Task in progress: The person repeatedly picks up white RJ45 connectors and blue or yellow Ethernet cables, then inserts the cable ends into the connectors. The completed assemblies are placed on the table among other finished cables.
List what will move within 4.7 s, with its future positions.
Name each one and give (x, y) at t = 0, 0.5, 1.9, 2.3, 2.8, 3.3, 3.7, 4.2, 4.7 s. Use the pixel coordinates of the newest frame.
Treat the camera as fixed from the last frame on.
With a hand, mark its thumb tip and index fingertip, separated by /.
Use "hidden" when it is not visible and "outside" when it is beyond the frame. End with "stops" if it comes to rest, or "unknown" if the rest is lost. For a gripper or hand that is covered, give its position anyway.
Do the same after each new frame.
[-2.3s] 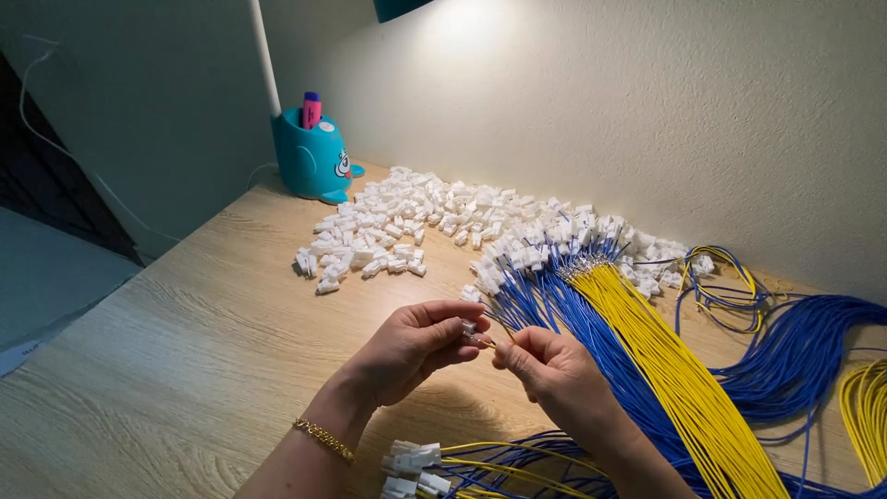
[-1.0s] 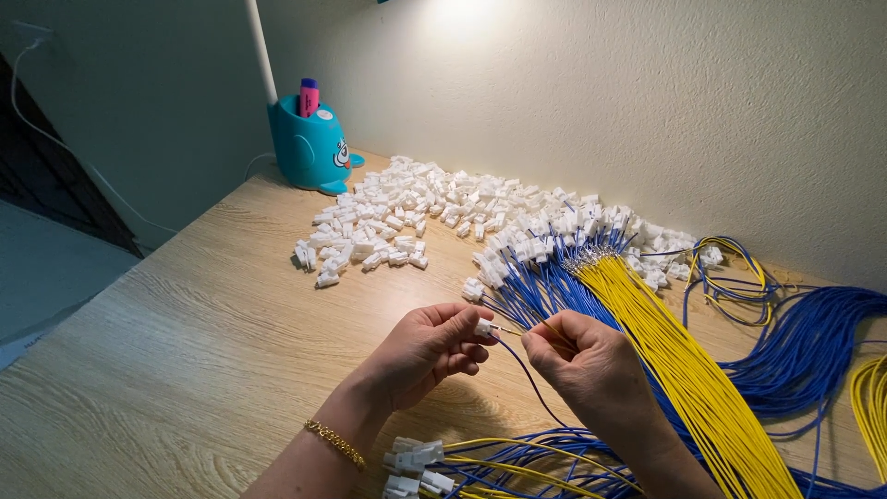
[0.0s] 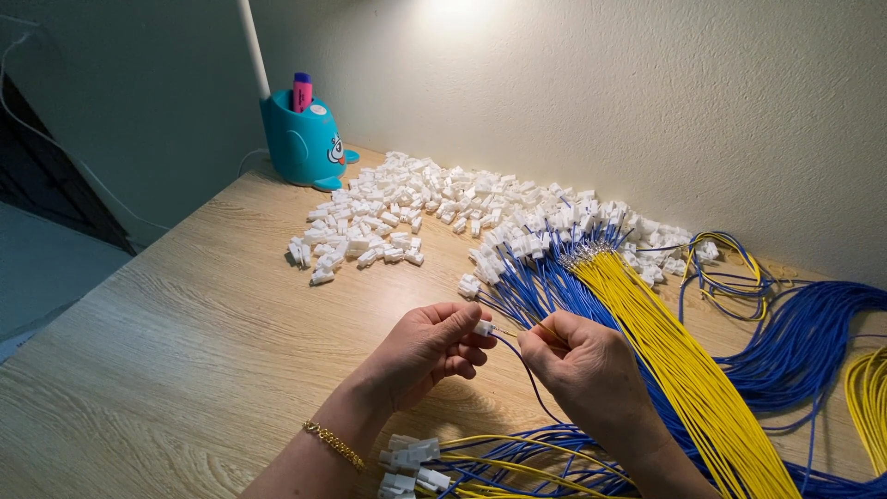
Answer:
white connector with blue wire: (482, 328) (491, 335) (416, 422) stops
white connector with blue wire: (468, 284) (468, 284) (468, 284) (457, 290) (458, 295) (479, 319) (481, 322) (493, 333) (490, 348)
yellow wire: (509, 334) (507, 342) (456, 444) (456, 444) (456, 444) hidden hidden hidden hidden
yellow wire: hidden (536, 333) (534, 325) (530, 327) (544, 310) (518, 320) (510, 330) (514, 342) (507, 354)
left hand: (477, 309)/(492, 322) (487, 318)/(498, 330) (470, 332)/(478, 327) (458, 306)/(447, 281) (453, 297)/(449, 294) (475, 323)/(486, 303) (473, 326)/(486, 310) (489, 340)/(500, 322) (486, 352)/(501, 340)
right hand: (520, 338)/(539, 367) (515, 343)/(522, 360) (532, 329)/(536, 329) (532, 335)/(537, 344) (552, 312)/(546, 317) (532, 330)/(531, 330) (526, 339)/(527, 351) (524, 344)/(529, 358) (510, 355)/(513, 372)

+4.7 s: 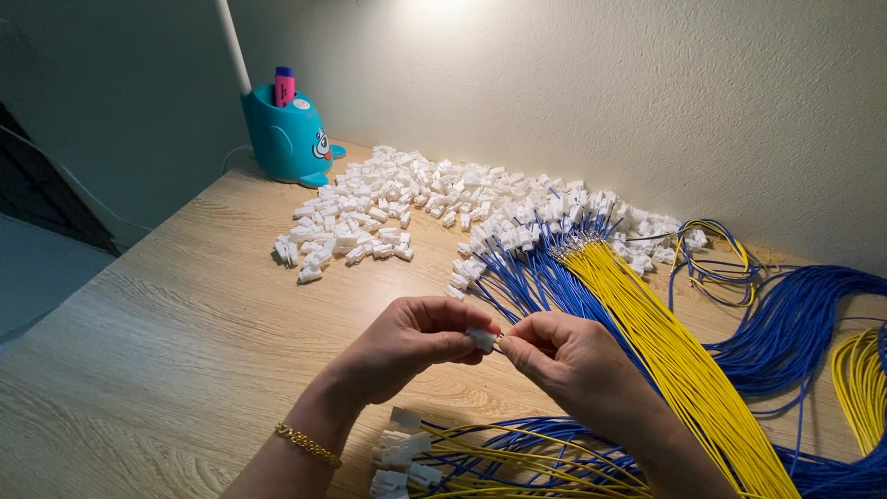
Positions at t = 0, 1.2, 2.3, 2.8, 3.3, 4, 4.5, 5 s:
white connector with blue wire: (481, 338) (406, 419) (406, 419) (406, 419) (406, 419) hidden hidden hidden
white connector with blue wire: hidden (457, 307) (464, 310) (468, 318) (487, 340) (477, 352) (479, 368) (479, 363)
yellow wire: (499, 344) (450, 429) (450, 429) hidden hidden hidden hidden hidden
yellow wire: hidden (600, 278) (533, 294) (568, 313) (544, 310) (516, 328) (514, 342) (510, 335)
left hand: (477, 342)/(493, 329) (455, 303)/(458, 290) (458, 302)/(473, 292) (464, 311)/(476, 300) (489, 326)/(501, 320) (499, 325)/(502, 330) (497, 330)/(503, 344) (493, 322)/(497, 333)
right hand: (502, 344)/(506, 361) (597, 282)/(604, 288) (550, 298)/(549, 312) (577, 312)/(581, 325) (557, 313)/(558, 329) (530, 335)/(534, 353) (526, 345)/(539, 363) (518, 352)/(530, 367)

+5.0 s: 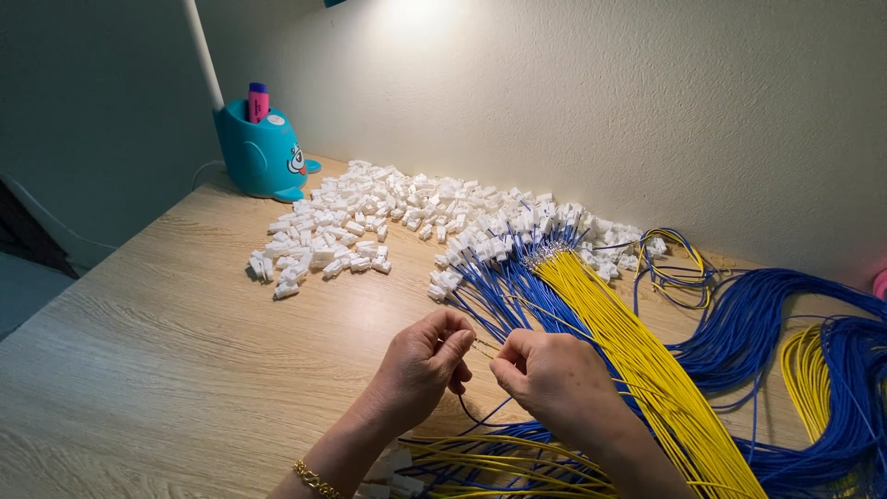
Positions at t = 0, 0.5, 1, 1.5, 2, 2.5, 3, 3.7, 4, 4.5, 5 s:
white connector with blue wire: (456, 374) (442, 327) (450, 329) (458, 332) (473, 342) (391, 414) stops
white connector with blue wire: hidden hidden hidden hidden hidden hidden (450, 279) (452, 277) (453, 276) (451, 330) (456, 341)
yellow wire: (485, 345) (473, 339) (476, 339) (479, 341) (485, 346) (430, 425) stops
yellow wire: (484, 353) (475, 348) (476, 350) (478, 350) (482, 351) (486, 351) (518, 304) (509, 304) (509, 305) (480, 337) (480, 338)
left hand: (469, 334)/(473, 344) (437, 313)/(454, 305) (442, 316)/(454, 309) (451, 317)/(461, 315) (467, 329)/(474, 327) (413, 372)/(422, 367) (447, 293)/(449, 269) (446, 289)/(452, 278) (455, 287)/(456, 277) (446, 328)/(460, 324) (453, 342)/(465, 336)
right hand: (494, 362)/(505, 376) (487, 346)/(486, 359) (491, 347)/(497, 362) (493, 350)/(499, 365) (489, 348)/(499, 365) (503, 354)/(509, 359) (531, 313)/(528, 316) (521, 311)/(519, 311) (524, 312)/(522, 312) (494, 339)/(496, 343) (496, 343)/(501, 353)

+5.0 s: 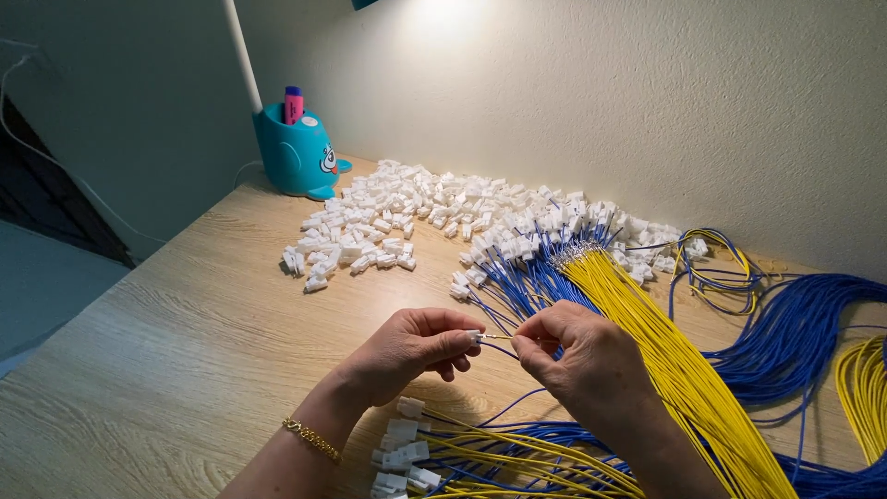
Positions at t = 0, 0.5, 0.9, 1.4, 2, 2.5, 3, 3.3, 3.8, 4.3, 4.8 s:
white connector with blue wire: (475, 338) (476, 340) (482, 348) (428, 424) (428, 424) (428, 424) (428, 424) hidden hidden hidden hidden
white connector with blue wire: hidden hidden hidden (460, 290) (430, 315) (420, 357) (447, 335) (444, 344) (464, 318) (465, 332) (454, 328)
yellow wire: (502, 337) (498, 340) (496, 347) (467, 431) (467, 431) hidden hidden hidden hidden hidden hidden
yellow wire: hidden hidden hidden hidden hidden (552, 305) (518, 314) (474, 349) (498, 334) (498, 336) (492, 338)
left hand: (473, 340)/(486, 334) (478, 346)/(489, 334) (487, 355)/(497, 347) (443, 377)/(453, 372) (445, 300)/(440, 278) (452, 316)/(456, 330) (454, 330)/(459, 302) (468, 334)/(474, 304) (461, 318)/(471, 309) (476, 325)/(485, 326) (484, 326)/(485, 335)
right hand: (517, 343)/(522, 352) (512, 346)/(522, 360) (499, 352)/(503, 363) (520, 347)/(530, 352) (529, 369)/(536, 378) (560, 313)/(561, 312) (529, 319)/(517, 316) (483, 357)/(489, 375) (505, 345)/(507, 361) (508, 345)/(518, 369) (496, 346)/(501, 358)

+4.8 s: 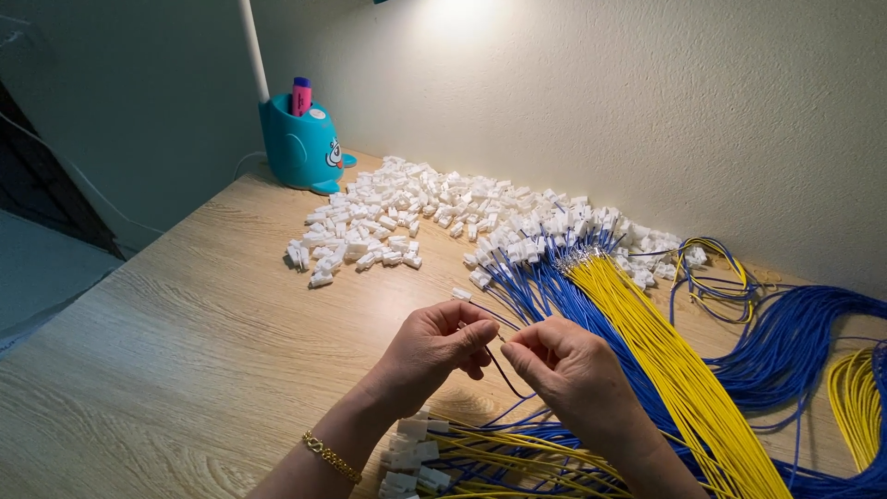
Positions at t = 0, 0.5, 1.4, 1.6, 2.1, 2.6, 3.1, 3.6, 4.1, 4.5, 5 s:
white connector with blue wire: (466, 328) (472, 325) (483, 323) (485, 325) (491, 336) (495, 339) (499, 349) (436, 428) (436, 428) hidden hidden
white connector with blue wire: (462, 294) (462, 294) (462, 294) (462, 294) (462, 294) (462, 294) (462, 294) (462, 294) (455, 294) (468, 321) (461, 318)
yellow wire: (503, 340) (504, 323) (506, 335) (505, 336) (506, 346) (509, 346) (510, 355) (474, 436) hidden hidden hidden
left hand: (496, 327)/(496, 337) (487, 316)/(491, 319) (473, 304)/(485, 320) (477, 304)/(487, 323) (489, 315)/(491, 337) (496, 318)/(495, 336) (499, 329)/(500, 349) (460, 346)/(460, 355) (453, 317)/(438, 283) (466, 317)/(471, 316) (468, 318)/(471, 313)
right hand: (507, 348)/(510, 360) (513, 335)/(512, 346) (517, 345)/(519, 362) (515, 345)/(517, 361) (516, 347)/(516, 360) (518, 347)/(521, 364) (507, 354)/(514, 374) (530, 338)/(539, 333) (509, 333)/(520, 336) (596, 296)/(599, 305) (596, 300)/(603, 310)

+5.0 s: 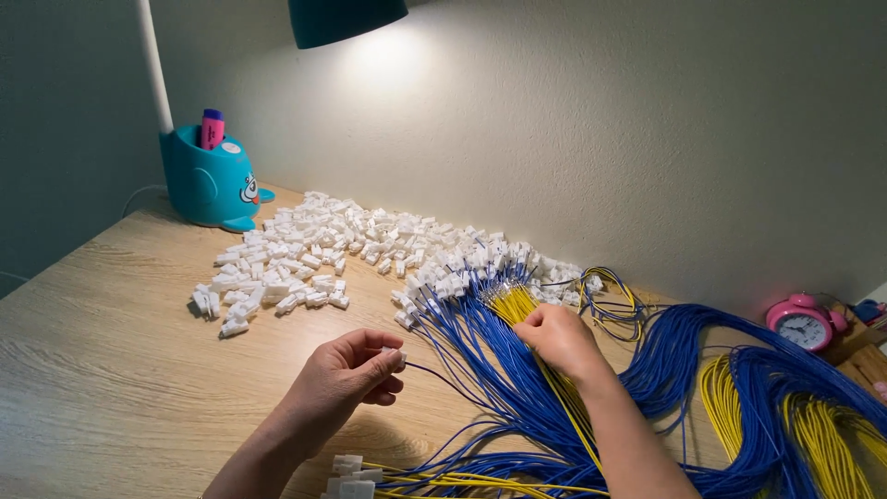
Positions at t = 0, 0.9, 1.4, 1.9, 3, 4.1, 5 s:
white connector with blue wire: (395, 359) (401, 365) (400, 375) (417, 374) (433, 383) (365, 427) (365, 427)
white connector with blue wire: hidden hidden (404, 320) (404, 320) (404, 320) (379, 323) (418, 373)
yellow wire: (518, 322) (479, 333) (431, 371) (442, 379) (447, 387) (419, 431) (419, 431)
yellow wire: hidden hidden (460, 358) (484, 364) (471, 374) (460, 360) (444, 375)
left hand: (400, 356)/(403, 350) (404, 355)/(411, 345) (410, 360)/(415, 364) (409, 364)/(414, 354) (422, 378)/(425, 369) (376, 340)/(367, 320) (422, 368)/(429, 369)
right hand: (518, 328)/(524, 338) (493, 330)/(481, 331) (452, 369)/(445, 390) (454, 377)/(459, 391) (445, 384)/(451, 401) (442, 376)/(454, 389) (443, 387)/(438, 393)

